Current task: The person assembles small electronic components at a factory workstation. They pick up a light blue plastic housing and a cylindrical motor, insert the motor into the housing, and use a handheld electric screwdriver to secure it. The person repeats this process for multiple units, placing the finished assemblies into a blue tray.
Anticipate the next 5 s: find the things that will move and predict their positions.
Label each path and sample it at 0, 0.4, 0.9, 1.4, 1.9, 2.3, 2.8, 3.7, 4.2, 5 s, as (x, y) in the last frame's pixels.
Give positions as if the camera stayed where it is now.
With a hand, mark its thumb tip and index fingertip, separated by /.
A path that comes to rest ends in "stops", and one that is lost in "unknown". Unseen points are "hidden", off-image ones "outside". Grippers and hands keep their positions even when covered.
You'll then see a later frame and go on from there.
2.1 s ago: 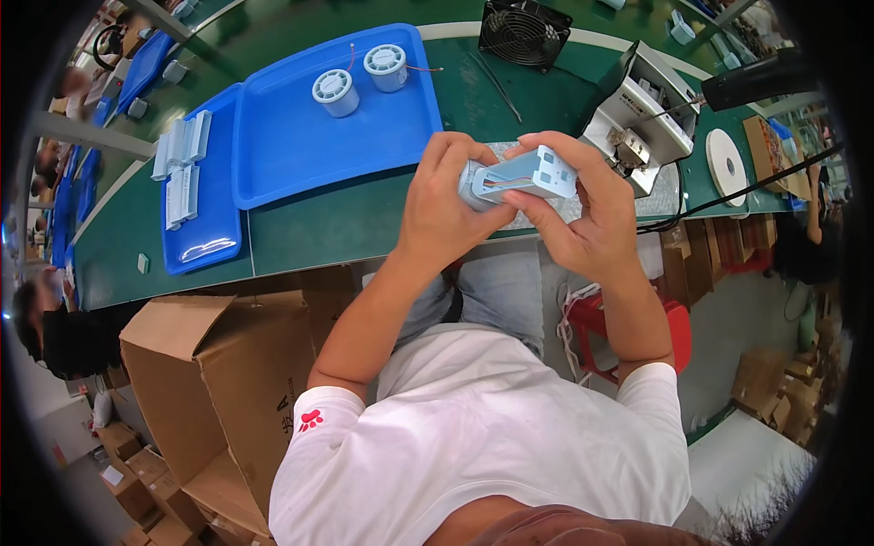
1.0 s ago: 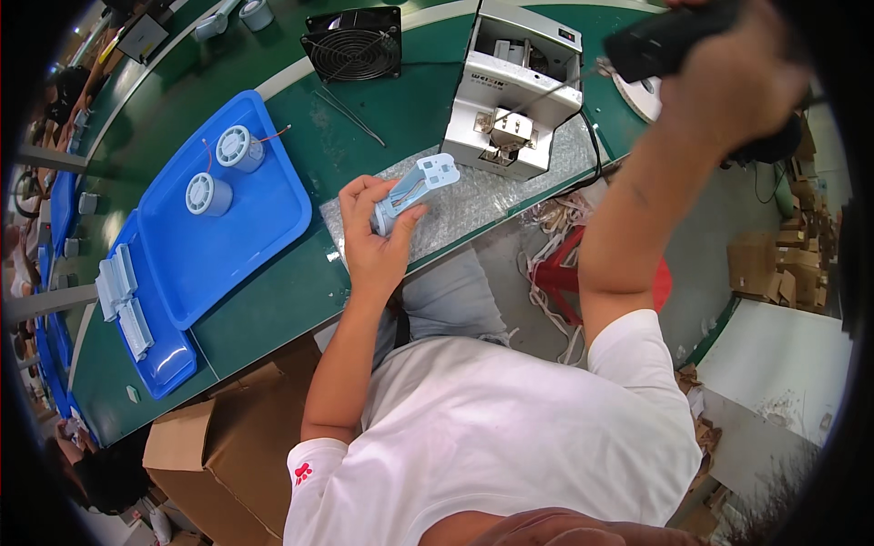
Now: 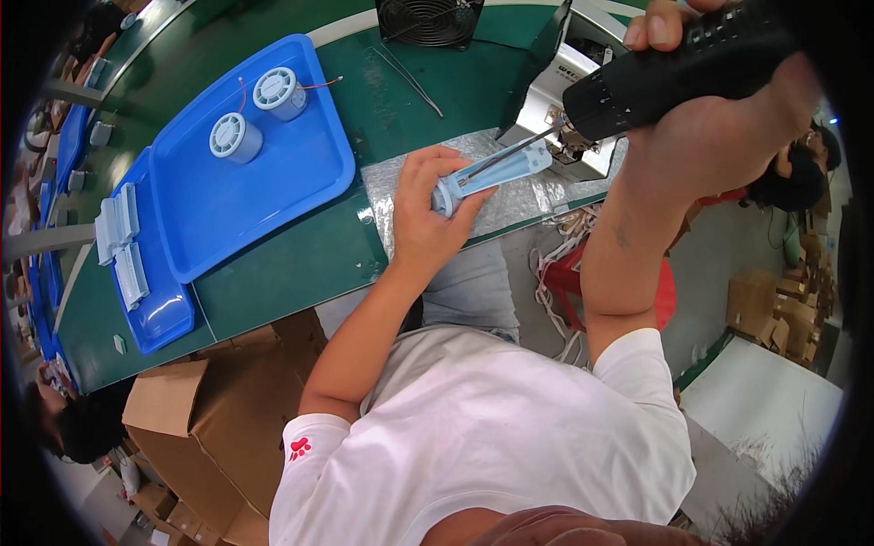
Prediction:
black electric screwdriver: (669, 74) (619, 61) (629, 89) (740, 114) (712, 87) (741, 115) (721, 107) (643, 98) (653, 119) (788, 148)

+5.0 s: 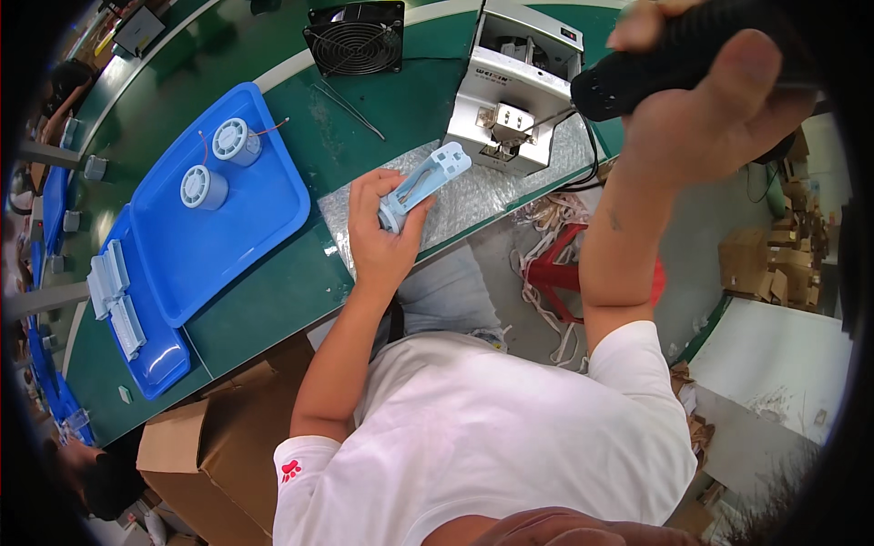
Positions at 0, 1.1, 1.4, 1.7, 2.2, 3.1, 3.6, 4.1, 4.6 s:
light blue housing and motor assembly: (422, 184) (444, 180) (437, 179) (421, 182) (423, 184) (427, 181) (437, 175) (444, 175) (445, 176)
black electric screwdriver: (662, 66) (559, 75) (787, 75) (729, 99) (594, 51) (587, 47) (632, 90) (547, 67) (552, 96)

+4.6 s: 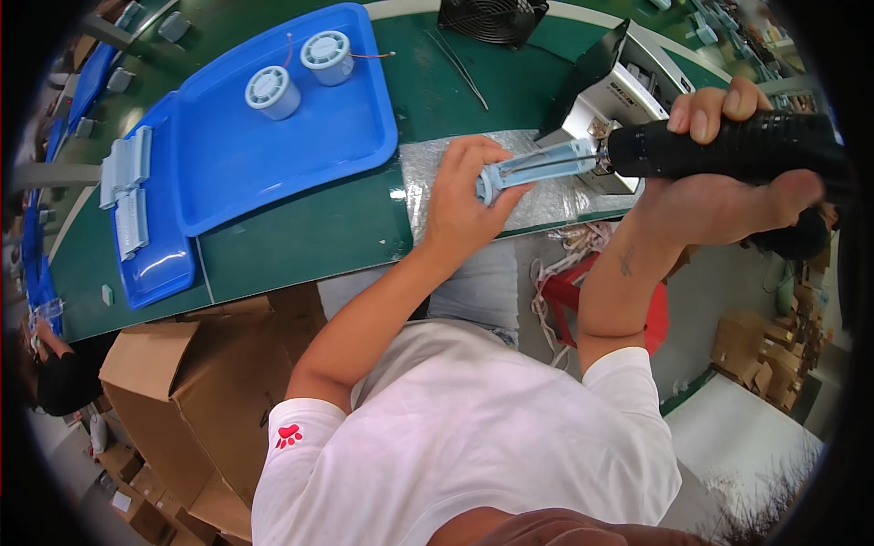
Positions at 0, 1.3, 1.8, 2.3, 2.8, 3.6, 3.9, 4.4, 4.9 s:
light blue housing and motor assembly: (535, 168) outside stops
black electric screwdriver: (717, 147) (773, 77) stops
light blue cylindrical motor with wire: hidden hidden (206, 9) (91, 59) (211, 266) (337, 306) (386, 296) (453, 270) (440, 206)
light blue plastic housing: hidden (141, 160) (141, 160) (141, 160) (158, 151) (324, 140) (397, 155) (486, 152) (506, 204)
left hand: (525, 188)/(508, 162) (229, 2)/(195, 5) (222, 1)/(186, 10) (84, 53)/(81, 61) (181, 265)/(194, 242) (316, 274)/(346, 271) (375, 260)/(401, 264) (460, 239)/(472, 249) (486, 236)/(455, 182)
right hand: (820, 206)/(727, 79) (546, 134)/(560, 107) (337, 192)/(316, 181) (193, 162)/(176, 157) (178, 134)/(167, 140) (334, 104)/(323, 90) (416, 124)/(408, 99) (505, 126)/(489, 110) (465, 223)/(521, 177)

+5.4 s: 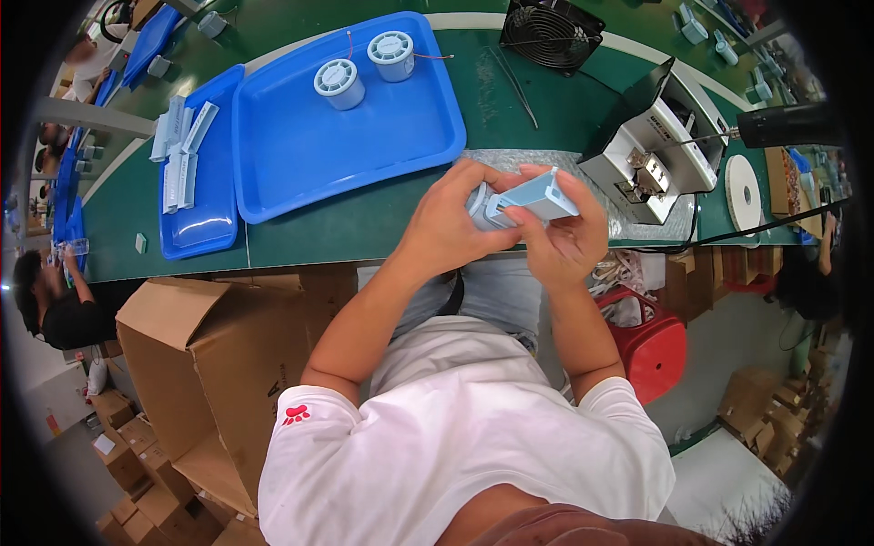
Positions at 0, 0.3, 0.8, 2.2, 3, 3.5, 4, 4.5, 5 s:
light blue cylindrical motor with wire: (485, 206) (482, 212) (522, 193) (470, 194) (424, 178) (342, 212) (292, 249) (266, 311) (270, 304)
light blue plastic housing: (534, 198) (529, 208) (587, 198) hidden hidden hidden hidden hidden hidden
left hand: (520, 230)/(504, 190) (515, 232)/(505, 190) (548, 217)/(542, 168) (499, 207)/(481, 173) (461, 196)/(427, 145) (358, 213)/(351, 174) (310, 264)/(296, 226) (246, 279)/(283, 294) (259, 314)/(274, 283)
right hand: (501, 213)/(551, 174) (489, 226)/(535, 192) (544, 212)/(587, 183) unknown

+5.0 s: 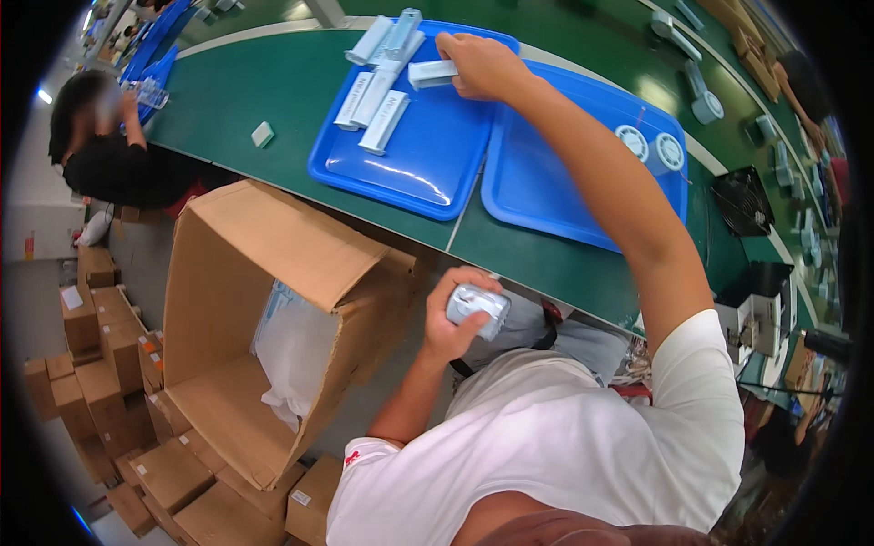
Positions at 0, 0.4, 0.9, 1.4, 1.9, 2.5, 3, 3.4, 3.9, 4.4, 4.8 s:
black electric screwdriver: (828, 347) (828, 347) (828, 347) (828, 347) (828, 347) (828, 347) (828, 347) (828, 347) (828, 347) (818, 354) (808, 360)
light blue cylindrical motor with wire: (478, 310) (542, 248) (641, 295) (644, 308) (654, 308) (660, 319) (662, 319) (662, 313) (676, 310) stops
light blue plastic housing: (433, 74) (649, 244) (700, 327) (703, 324) (705, 332) (715, 340) (710, 333) (708, 331) (698, 320) (708, 308) (708, 309)
left hand: (468, 317)/(483, 288) (569, 260)/(555, 222) (647, 299)/(658, 284) (650, 314)/(662, 299) (660, 336)/(677, 300) (667, 338)/(682, 311) (674, 336)/(683, 310) (674, 327)/(685, 300) (681, 321)/(697, 300) (691, 317)/(701, 298) (691, 318)/(701, 300)
right hand: (461, 72)/(448, 56) (656, 266)/(659, 229) (698, 339)/(708, 325) (709, 332)/(716, 306) (685, 343)/(719, 315) (690, 346)/(727, 321) (683, 339)/(717, 313) (681, 335)/(720, 308) (775, 342)/(798, 350) unknown

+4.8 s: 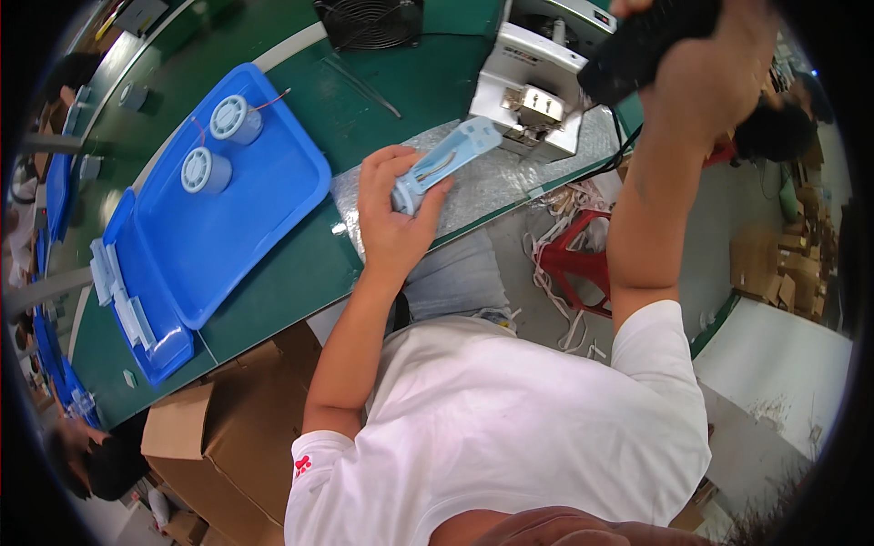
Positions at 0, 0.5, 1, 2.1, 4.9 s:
black electric screwdriver: (645, 46) (597, 34) (574, 38) (661, 35) (650, 70)
light blue plastic housing: (452, 154) (470, 152) (467, 153) (454, 157) (455, 154)

